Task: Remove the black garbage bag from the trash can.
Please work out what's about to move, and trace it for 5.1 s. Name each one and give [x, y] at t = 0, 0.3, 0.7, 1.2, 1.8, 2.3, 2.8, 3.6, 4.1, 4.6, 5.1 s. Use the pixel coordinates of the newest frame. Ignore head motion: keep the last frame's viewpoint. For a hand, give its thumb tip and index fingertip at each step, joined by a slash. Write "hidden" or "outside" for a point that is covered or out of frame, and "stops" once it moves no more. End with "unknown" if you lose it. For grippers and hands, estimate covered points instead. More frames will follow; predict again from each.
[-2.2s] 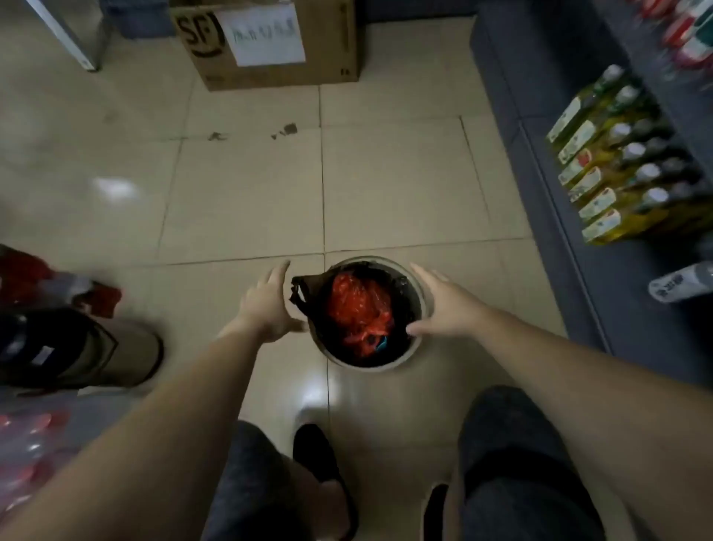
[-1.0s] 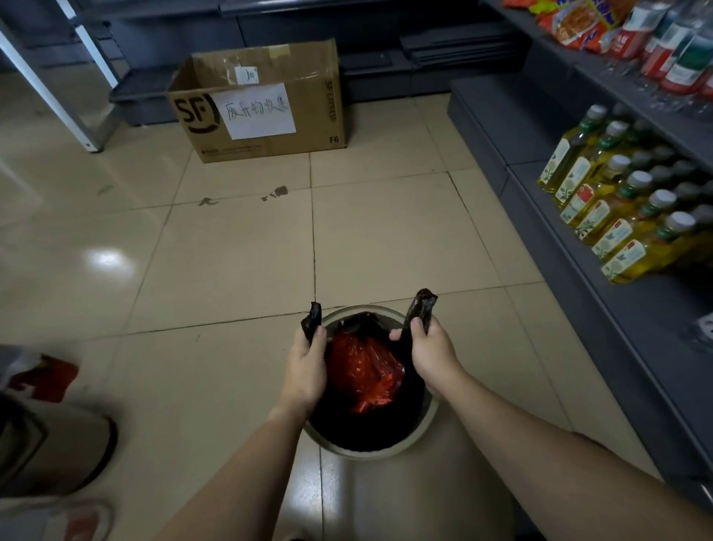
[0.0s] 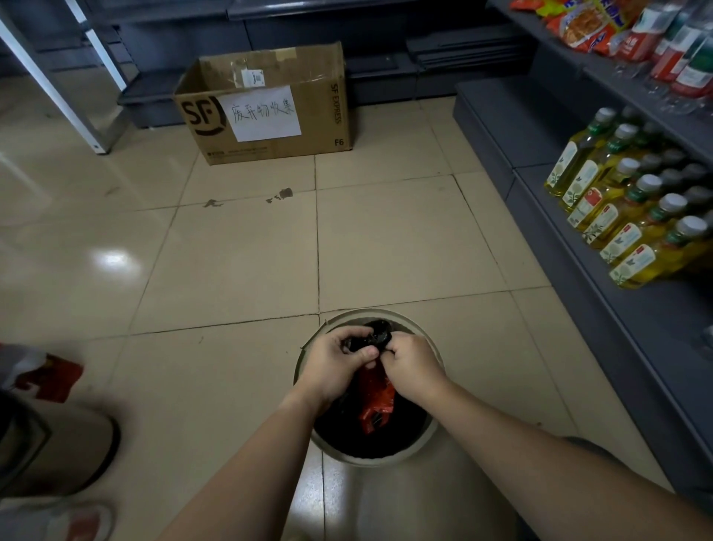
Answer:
black garbage bag: [371, 396] [372, 398] [370, 400] [369, 400] [364, 401] [355, 393] [359, 391] [365, 403] [366, 407] [362, 398] [356, 396]
left hand: [375, 354]/[371, 335] [372, 339]/[367, 351] [376, 354]/[361, 362] [366, 352]/[365, 358] [361, 339]/[366, 353] [356, 310]/[359, 316] [367, 304]/[369, 310] [379, 353]/[381, 323] [375, 354]/[365, 327] [330, 387]/[321, 332] [320, 428]/[301, 343]
right hand: [381, 350]/[373, 355] [373, 351]/[378, 323] [383, 356]/[368, 346] [376, 354]/[381, 337] [379, 360]/[380, 363] [392, 430]/[395, 427] [395, 440]/[393, 436] [379, 340]/[374, 322] [362, 368]/[363, 351] [363, 358]/[367, 355] [365, 350]/[375, 350]

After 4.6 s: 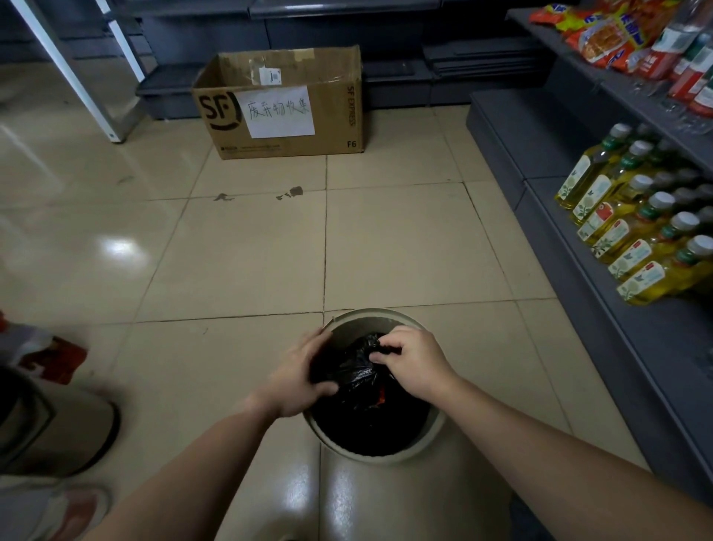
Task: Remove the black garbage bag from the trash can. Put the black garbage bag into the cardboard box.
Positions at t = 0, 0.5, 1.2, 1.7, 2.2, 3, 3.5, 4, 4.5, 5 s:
black garbage bag: [368, 396] [360, 392] [338, 281] outside outside outside outside outside outside [276, 53]
left hand: [335, 384]/[329, 329] [324, 423]/[308, 339] [308, 368]/[292, 288] outside outside outside outside outside [264, 17]/[256, 15] [277, 73]/[271, 75]
right hand: [371, 357]/[375, 354] [373, 348]/[383, 349] [386, 230]/[376, 218] outside outside outside outside outside outside [278, 48]/[282, 51]

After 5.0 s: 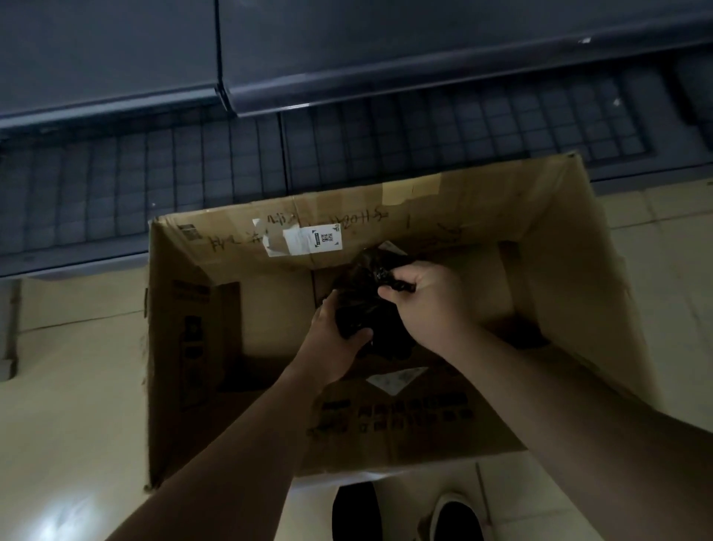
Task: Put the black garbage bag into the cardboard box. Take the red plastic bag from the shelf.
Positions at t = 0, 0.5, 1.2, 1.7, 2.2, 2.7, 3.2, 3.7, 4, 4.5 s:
black garbage bag: [373, 303] [461, 286] hidden hidden hidden hidden hidden hidden hidden hidden
left hand: [372, 327]/[335, 287] [422, 285]/[389, 246] unknown
right hand: [379, 287]/[383, 271] [478, 271]/[489, 214] unknown

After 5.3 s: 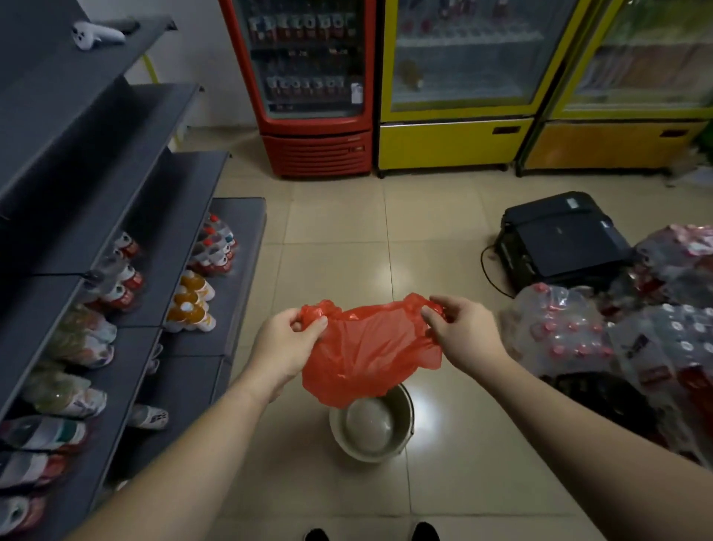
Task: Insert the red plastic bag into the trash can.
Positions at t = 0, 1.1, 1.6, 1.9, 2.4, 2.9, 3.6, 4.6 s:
red plastic bag: [368, 349] [372, 412] [375, 395] [373, 401] [373, 417] [371, 423] [374, 420] [377, 429]
left hand: [324, 318]/[325, 322] [338, 381]/[333, 365] [340, 371]/[336, 359] [346, 387]/[342, 375] [346, 408]/[339, 393] [331, 415]/[326, 400] [352, 445]/[355, 436] [332, 460]/[335, 461]
right hand: [424, 307]/[430, 297] [411, 375]/[412, 366] [413, 360]/[415, 352] [403, 382]/[405, 373] [402, 400]/[402, 394] [404, 401]/[409, 379] [402, 447]/[390, 433] [418, 457]/[416, 459]

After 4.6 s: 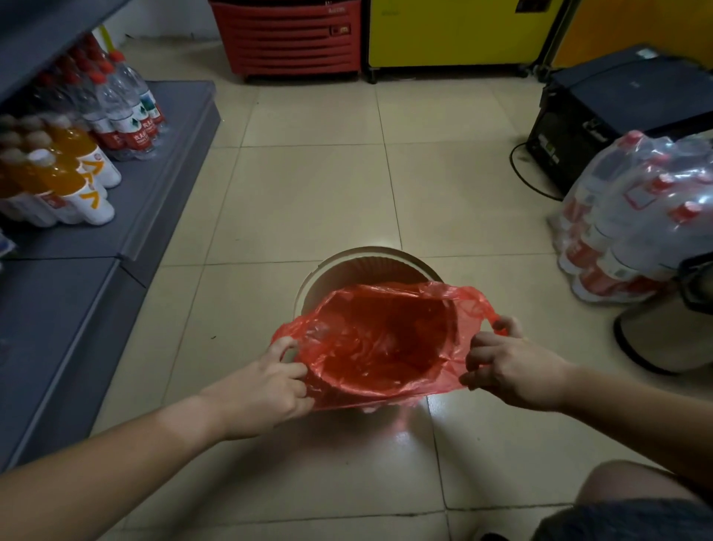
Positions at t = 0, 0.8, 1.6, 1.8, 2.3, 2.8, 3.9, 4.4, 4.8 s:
red plastic bag: [384, 344] [383, 340] [374, 328] [372, 330] [376, 351] [376, 351] [377, 345] [377, 347] [378, 354]
round beige trash can: [373, 329] [373, 329] [375, 325] [373, 327] [376, 349] [376, 349] [379, 347] [379, 350] [381, 356]
left hand: [293, 394]/[302, 401] [318, 327]/[311, 295] [309, 269]/[299, 279] [310, 268]/[302, 278] [309, 283]/[307, 287] [336, 279]/[337, 280] [334, 275]/[333, 281] [325, 267]/[310, 279] [308, 322]/[291, 335]
right hand: [474, 382]/[470, 386] [456, 316]/[479, 295] [431, 253]/[435, 259] [427, 254]/[430, 263] [431, 274]/[428, 270] [408, 282]/[415, 281] [409, 269]/[417, 279] [438, 262]/[454, 283] [458, 321]/[479, 331]

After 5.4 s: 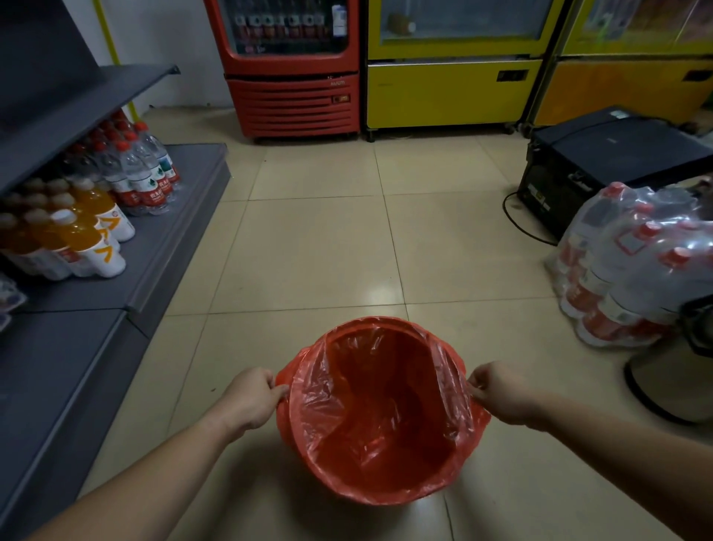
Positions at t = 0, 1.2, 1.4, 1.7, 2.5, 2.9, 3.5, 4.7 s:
red plastic bag: [381, 411] [377, 418] [377, 419] [376, 419] [365, 385] stops
round beige trash can: [381, 413] [379, 420] [379, 421] [378, 421] [367, 388] stops
left hand: [285, 386]/[273, 401] [303, 354]/[302, 368] [302, 356]/[301, 374] [299, 359]/[300, 368] [284, 380]/[285, 383] [285, 371]/[288, 378] [283, 389]/[280, 400] [300, 437]/[294, 422]
right hand: [464, 386]/[478, 402] [444, 349]/[447, 364] [448, 347]/[448, 363] [450, 352]/[449, 366] [441, 351]/[438, 369] [447, 350]/[449, 370] [448, 358]/[453, 376] [447, 404]/[436, 412]

